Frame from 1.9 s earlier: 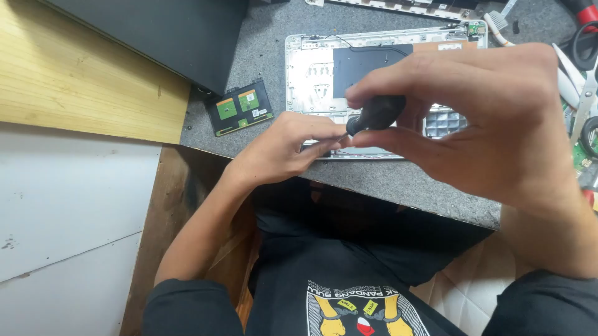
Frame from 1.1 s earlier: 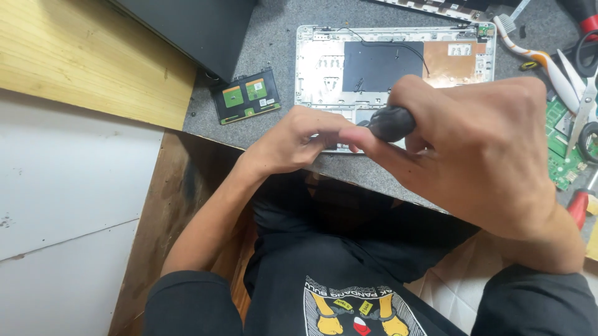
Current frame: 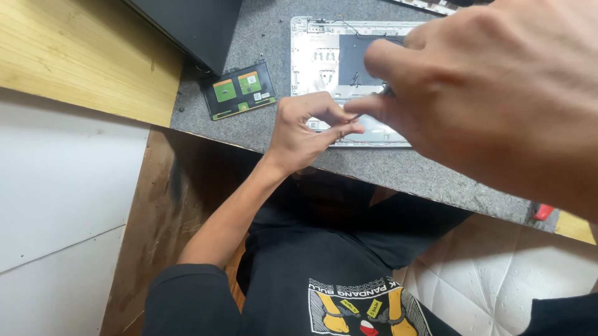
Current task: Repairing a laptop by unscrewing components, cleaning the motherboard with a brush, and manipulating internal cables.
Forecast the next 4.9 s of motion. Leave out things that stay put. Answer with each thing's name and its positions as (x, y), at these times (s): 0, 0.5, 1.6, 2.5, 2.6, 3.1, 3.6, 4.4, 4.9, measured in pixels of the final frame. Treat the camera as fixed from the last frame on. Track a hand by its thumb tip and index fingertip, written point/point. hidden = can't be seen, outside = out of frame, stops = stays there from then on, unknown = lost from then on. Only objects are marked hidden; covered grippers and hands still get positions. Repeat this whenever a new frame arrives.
black-handled screwdriver: (385, 92) (380, 79) (391, 95) (371, 79) (353, 103) (378, 73) (353, 111) (374, 63) (497, 87)
left hand: (363, 131)/(351, 125) (355, 133)/(345, 126) (358, 146)/(367, 114) (349, 129)/(341, 124) (347, 127)/(349, 122) (352, 128)/(349, 121) (353, 129)/(359, 129) (331, 122)/(341, 103) (416, 162)/(435, 140)
right hand: (356, 105)/(425, 89) (420, 95)/(379, 103) (380, 104)/(414, 86) (439, 99)/(346, 96) (392, 82)/(341, 78) (435, 71)/(353, 88) (351, 71)/(421, 98) (364, 66)/(363, 28) (453, 114)/(444, 107)

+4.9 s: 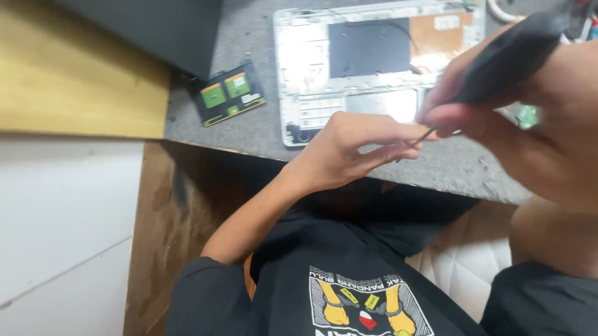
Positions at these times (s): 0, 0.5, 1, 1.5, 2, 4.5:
black-handled screwdriver: (486, 79) outside outside outside outside (376, 69)
left hand: (413, 159)/(429, 136) (459, 176)/(474, 159) (468, 169)/(478, 154) (475, 179)/(463, 175) (462, 173)/(469, 171) (291, 129)/(286, 131)
right hand: (440, 113)/(433, 104) outside outside outside outside (356, 47)/(367, 41)

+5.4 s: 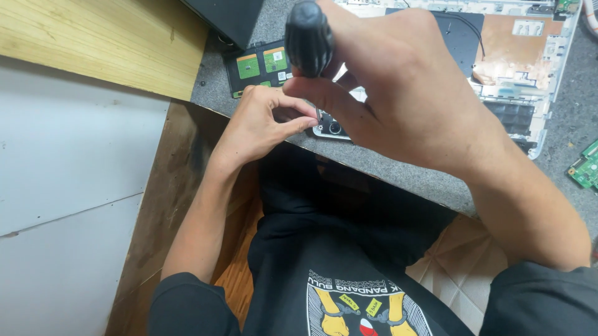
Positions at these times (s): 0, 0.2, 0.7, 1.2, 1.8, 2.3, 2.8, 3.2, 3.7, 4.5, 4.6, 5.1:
black-handled screwdriver: (309, 45) (287, 84) (292, 89) (337, 102) (350, 88) (342, 70) (305, 53) (296, 85) (349, 73) (350, 83) (342, 67) (347, 86)
left hand: (318, 118)/(316, 119) (313, 120)/(288, 126) (302, 124)/(299, 117) (323, 113)/(326, 119) (324, 109)/(328, 109) (325, 108)/(337, 109) (324, 101)/(321, 107) (314, 108)/(326, 117) (313, 108)/(319, 106) (314, 111)/(316, 119) (316, 112)/(320, 117) (317, 112)/(323, 126)
right hand: (291, 79)/(317, 64) (280, 107)/(310, 90) (274, 114)/(317, 93) (288, 104)/(302, 65) (308, 109)/(306, 86) (326, 96)/(292, 60) (319, 87)/(285, 37) (312, 98)/(264, 56) (291, 70)/(356, 67) (315, 114)/(285, 57) (305, 113)/(309, 80) (318, 107)/(309, 83)

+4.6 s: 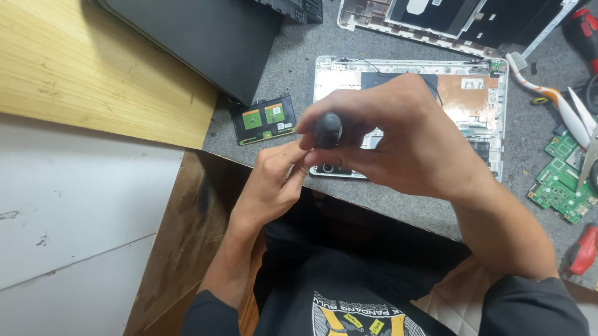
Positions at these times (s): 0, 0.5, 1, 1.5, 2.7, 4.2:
black-handled screwdriver: (327, 132) (342, 147) (310, 133) outside (587, 143) outside
orange and white toothbrush: (548, 92) (548, 92) (548, 92) (548, 92) (548, 92) (558, 71)
left hand: (310, 158)/(313, 162) (310, 158)/(316, 169) (306, 157)/(315, 144) (337, 180)/(335, 165) (455, 191)/(459, 176) (450, 185)/(454, 171)
right hand: (303, 164)/(304, 142) (311, 158)/(304, 142) (285, 130)/(323, 127) outside (538, 136)/(539, 122) (555, 83)/(565, 82)

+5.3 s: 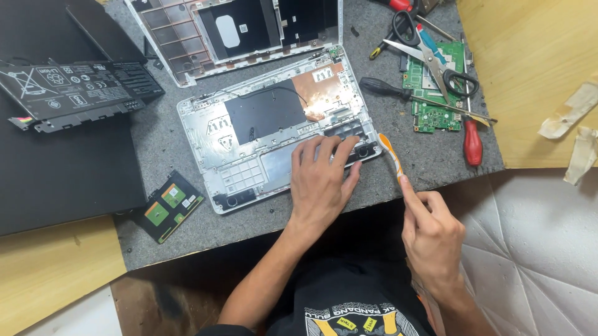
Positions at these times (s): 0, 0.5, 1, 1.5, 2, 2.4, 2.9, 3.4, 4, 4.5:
orange and white toothbrush: (398, 168) (399, 161) (401, 167) (399, 190) (403, 189) (398, 191) (409, 192) (404, 189) (361, 173) (293, 191)
left hand: (356, 160)/(354, 138) (360, 161)/(357, 142) (360, 162)/(360, 143) (361, 165)/(359, 145) (362, 164)/(358, 142) (364, 160)/(357, 137) (302, 176)/(290, 145) (221, 205)/(224, 190) (235, 207)/(227, 200) (236, 208)/(216, 195)
right hand: (414, 199)/(402, 174) (408, 190)/(403, 167) (409, 199)/(404, 173) (407, 212)/(404, 187) (417, 206)/(410, 184) (414, 204)/(410, 182) (417, 207)/(413, 185) (414, 205)/(410, 185) (413, 168)/(375, 159) (341, 173)/(312, 169)

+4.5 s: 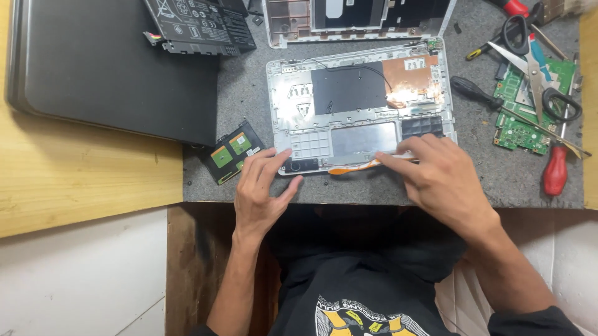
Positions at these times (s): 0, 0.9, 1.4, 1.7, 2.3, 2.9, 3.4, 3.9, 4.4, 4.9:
orange and white toothbrush: (372, 164) (315, 159) (316, 187) (313, 182) (317, 181) (324, 170) (310, 173) (315, 188) (301, 184) (316, 125)
left hand: (298, 173)/(287, 154) (291, 177)/(278, 143) (290, 179)/(284, 145) (292, 180)/(289, 144) (287, 180)/(288, 147) (285, 179)/(289, 147) (287, 180)/(289, 145) (286, 179)/(278, 139) (287, 177)/(273, 135) (297, 173)/(276, 141)
right hand: (407, 166)/(381, 154) (348, 148)/(319, 145) (358, 206)/(328, 179) (348, 197)/(328, 181) (359, 192)/(335, 177) (363, 167)/(340, 162) (349, 174)/(329, 167) (334, 207)/(324, 182) (316, 214)/(314, 185) (342, 134)/(327, 123)

